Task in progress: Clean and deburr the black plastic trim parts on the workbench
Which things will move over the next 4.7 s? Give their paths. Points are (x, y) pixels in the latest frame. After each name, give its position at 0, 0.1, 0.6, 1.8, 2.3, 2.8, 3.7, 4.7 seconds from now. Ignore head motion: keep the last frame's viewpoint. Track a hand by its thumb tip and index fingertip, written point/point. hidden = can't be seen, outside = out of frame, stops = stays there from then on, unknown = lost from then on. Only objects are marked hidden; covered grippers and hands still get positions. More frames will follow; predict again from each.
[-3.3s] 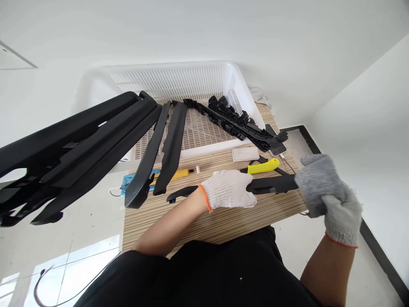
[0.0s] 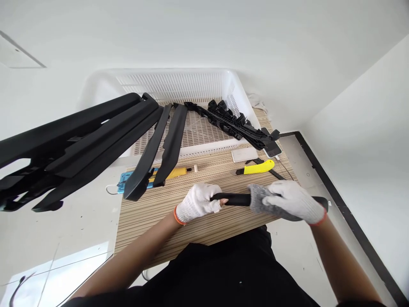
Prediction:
long black plastic trim strip: (262, 200) (261, 198) (248, 188) (262, 187) (263, 186) (260, 186) (254, 179) (252, 179)
gray wiping cloth: (266, 201) (249, 198) (269, 183) (219, 195) (220, 198) (218, 197) (217, 188) (206, 186)
left hand: (228, 199)/(215, 204) (228, 200)/(215, 202) (221, 193)/(207, 196) unknown
right hand: (264, 198)/(278, 202) (247, 197)/(261, 199) (268, 181)/(277, 186) (217, 194)/(224, 188) (217, 194)/(222, 189) (217, 195)/(222, 187) (216, 188)/(223, 187) (199, 189)/(213, 185)

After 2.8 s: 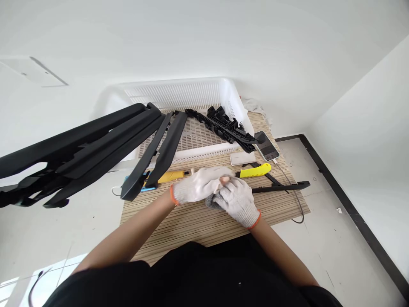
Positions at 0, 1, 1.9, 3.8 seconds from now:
long black plastic trim strip: (257, 189) (250, 182) (248, 182) (268, 179)
gray wiping cloth: (214, 200) (213, 191) (202, 189) (240, 188)
left hand: (228, 175)/(229, 173) (197, 185)/(199, 199) (194, 189)/(197, 200) (249, 166)/(254, 161)
right hand: (214, 197)/(219, 190) (212, 191)/(219, 190) (195, 191)/(209, 188) (239, 185)/(238, 178)

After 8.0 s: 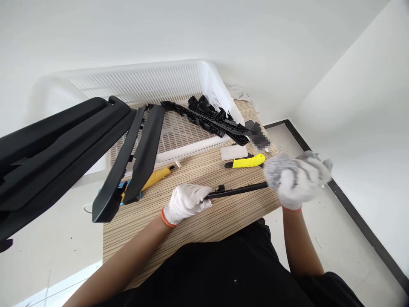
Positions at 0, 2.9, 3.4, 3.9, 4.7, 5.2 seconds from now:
long black plastic trim strip: (254, 187) (250, 200) (255, 200) (251, 206) (249, 207) (247, 197)
gray wiping cloth: (288, 171) hidden (326, 188) (323, 191) (300, 199) (254, 191)
left hand: (216, 202)/(210, 193) (210, 200)/(200, 213) (216, 212)/(199, 217) (214, 215)/(199, 219) (216, 215)/(204, 220) (218, 222)/(202, 224)

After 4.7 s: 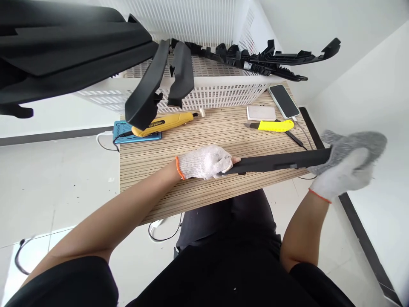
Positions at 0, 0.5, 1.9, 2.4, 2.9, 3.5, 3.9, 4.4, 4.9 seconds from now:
long black plastic trim strip: (281, 161) (278, 153) (265, 163) (263, 162) (260, 161) (259, 159) (256, 148) (254, 144) (255, 144)
gray wiping cloth: (353, 149) (286, 148) (274, 161) (275, 162) (276, 163) (268, 159) (265, 145) stops
left hand: (242, 165)/(226, 172) (244, 172)/(224, 175) (249, 168)/(245, 152) unknown
right hand: (326, 148)/(298, 139) (271, 156)/(277, 141) (277, 162)/(276, 150) unknown

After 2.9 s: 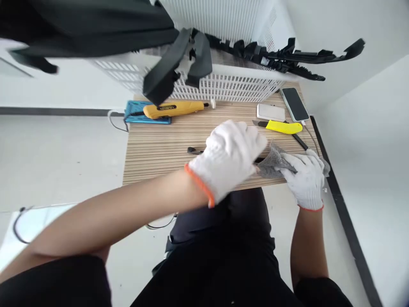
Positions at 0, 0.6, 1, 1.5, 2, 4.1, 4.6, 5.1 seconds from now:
long black plastic trim strip: (263, 160) (263, 157) (262, 145) (260, 141) (261, 141) (247, 151) (247, 150) (251, 154)
gray wiping cloth: (279, 163) (272, 158) (272, 142) stops
right hand: (281, 164)/(280, 154) (270, 161)/(276, 144) (245, 150)/(244, 149) (221, 150)/(224, 156) (240, 153)/(241, 150) unknown

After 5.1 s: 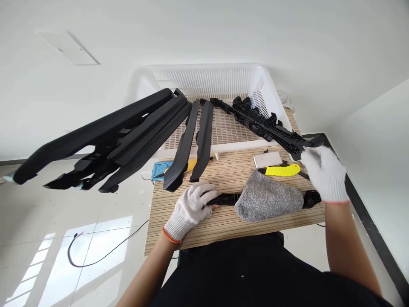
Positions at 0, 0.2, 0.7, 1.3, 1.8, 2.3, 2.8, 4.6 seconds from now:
long black plastic trim strip: (252, 200) (253, 198) (256, 196) (247, 196) (245, 195) (245, 195) (245, 196) (253, 194)
gray wiping cloth: (268, 198) (264, 197) (244, 193) (275, 193) (275, 193) (275, 193) (275, 193) (270, 205)
left hand: (214, 201)/(216, 194) (218, 202)/(216, 194) (218, 201)/(211, 200) (204, 193)/(199, 199) (205, 192)/(201, 196) (205, 192)/(201, 198) (205, 193)/(202, 197) (277, 189)/(285, 172)
right hand: (303, 152)/(304, 146) (263, 212)/(262, 194) (239, 200)/(241, 195) (286, 176)/(285, 159) unknown

